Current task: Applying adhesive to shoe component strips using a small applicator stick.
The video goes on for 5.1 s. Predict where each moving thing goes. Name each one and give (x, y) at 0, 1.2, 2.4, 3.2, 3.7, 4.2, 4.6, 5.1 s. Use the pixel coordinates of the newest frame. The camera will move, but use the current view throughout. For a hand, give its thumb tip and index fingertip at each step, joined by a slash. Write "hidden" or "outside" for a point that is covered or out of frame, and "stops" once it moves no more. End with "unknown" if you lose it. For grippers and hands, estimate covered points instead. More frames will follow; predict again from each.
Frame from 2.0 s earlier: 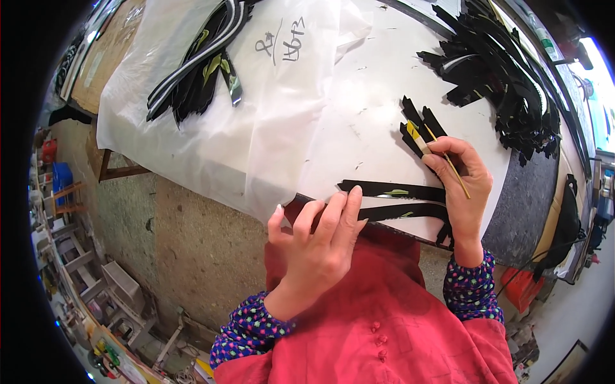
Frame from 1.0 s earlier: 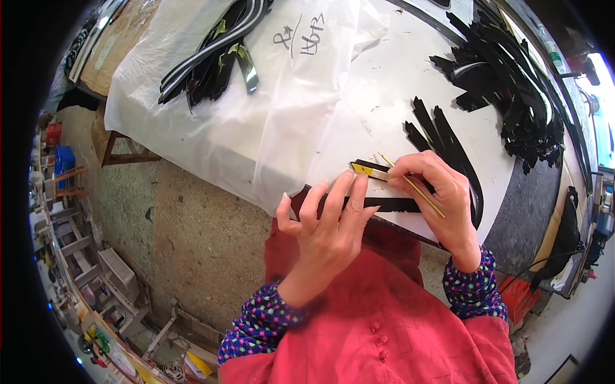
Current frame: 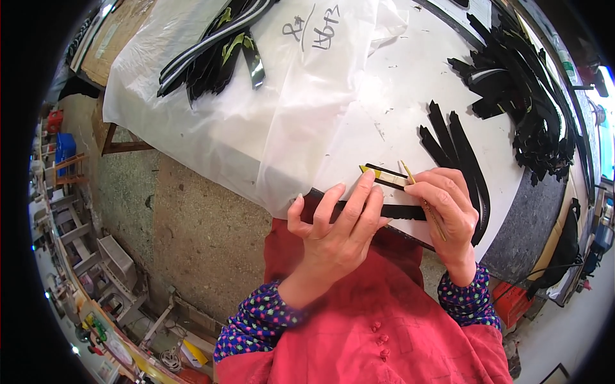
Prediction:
flat yellow-tipped template strip: (384, 177) (384, 176) (385, 172) (384, 172) (391, 155) (392, 158) (377, 182) (371, 180)
thin wooden applicator stick: (422, 196) (419, 201) (425, 181) (424, 181) (422, 179) (427, 180) (417, 190) (408, 196)
black shoe strip: (396, 176) (397, 176) (389, 169) (389, 169) (400, 169) (407, 159) (411, 166) (411, 166)
black shoe strip: (399, 212) (399, 212) (399, 212) (399, 212) (399, 212) (396, 199) (390, 189) (383, 183)
left hand: (380, 217)/(372, 193) (374, 212)/(381, 182) (376, 209)/(383, 183) (377, 210)/(384, 184) (376, 192)/(383, 153) (368, 227)/(362, 192) (360, 220)/(360, 187) (362, 222)/(362, 190)
right hand: (416, 196)/(412, 183) (414, 201)/(411, 184) (398, 180)/(394, 172) (399, 180)/(396, 174) (412, 177)/(414, 168) (414, 174)/(419, 167) (405, 191)/(410, 182) (393, 193)/(397, 183)

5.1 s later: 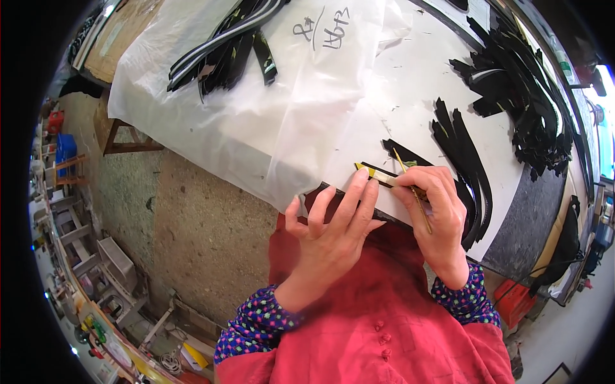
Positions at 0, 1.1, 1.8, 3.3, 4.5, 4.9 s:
flat yellow-tipped template strip: (378, 176) (381, 177) (384, 177) (381, 174) (507, 206) (507, 208)
thin wooden applicator stick: (413, 190) (422, 199) (423, 198) (415, 186) (511, 230) (509, 231)
bunch of curved black strips: (464, 158) (464, 158) (464, 158) (464, 158) (455, 191) (442, 190)
left hand: (369, 218)/(368, 185) (372, 219)/(366, 186) (371, 216)/(369, 180) (376, 214)/(377, 180) (434, 200)/(476, 176) (421, 199)/(449, 180)
right hand: (399, 188)/(403, 177) (413, 197)/(412, 187) (416, 196)/(415, 184) (392, 181)/(392, 181) (510, 222)/(511, 223) (510, 223)/(511, 223)

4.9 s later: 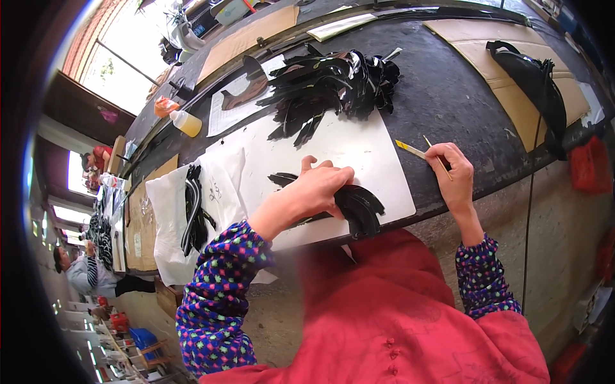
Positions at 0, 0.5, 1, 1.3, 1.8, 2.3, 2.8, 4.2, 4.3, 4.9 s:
flat yellow-tipped template strip: (411, 150) (412, 154) (424, 158) (426, 158) (427, 154) (425, 152) (423, 149) (303, 190) (303, 187) (299, 200)
thin wooden applicator stick: (438, 158) (436, 160) (448, 165) (448, 160) (448, 156) (447, 156) (449, 157) (327, 184) (327, 182) (323, 192)
bunch of curved black strips: (348, 199) (286, 137) hidden hidden hidden hidden hidden hidden hidden hidden
small bunch of black strips: hidden hidden hidden hidden (199, 209) (167, 163) (331, 186) (313, 195) stops
left hand: (339, 218)/(345, 189) (282, 144)/(280, 129) (335, 80)/(332, 46) (214, 167)/(199, 161) (207, 213)/(197, 211) (172, 174)/(165, 169) (363, 206)/(359, 182) (297, 218)/(299, 207) (299, 219)/(301, 205) (301, 221)/(306, 205)
right hand: (429, 154)/(431, 153) (431, 160)/(433, 159) (442, 167)/(443, 166) (445, 165)/(445, 166) (445, 161)/(446, 161) (442, 159)/(443, 159) (439, 156)/(440, 157) (324, 189)/(316, 184) (323, 187)/(316, 182) (318, 199)/(310, 192)

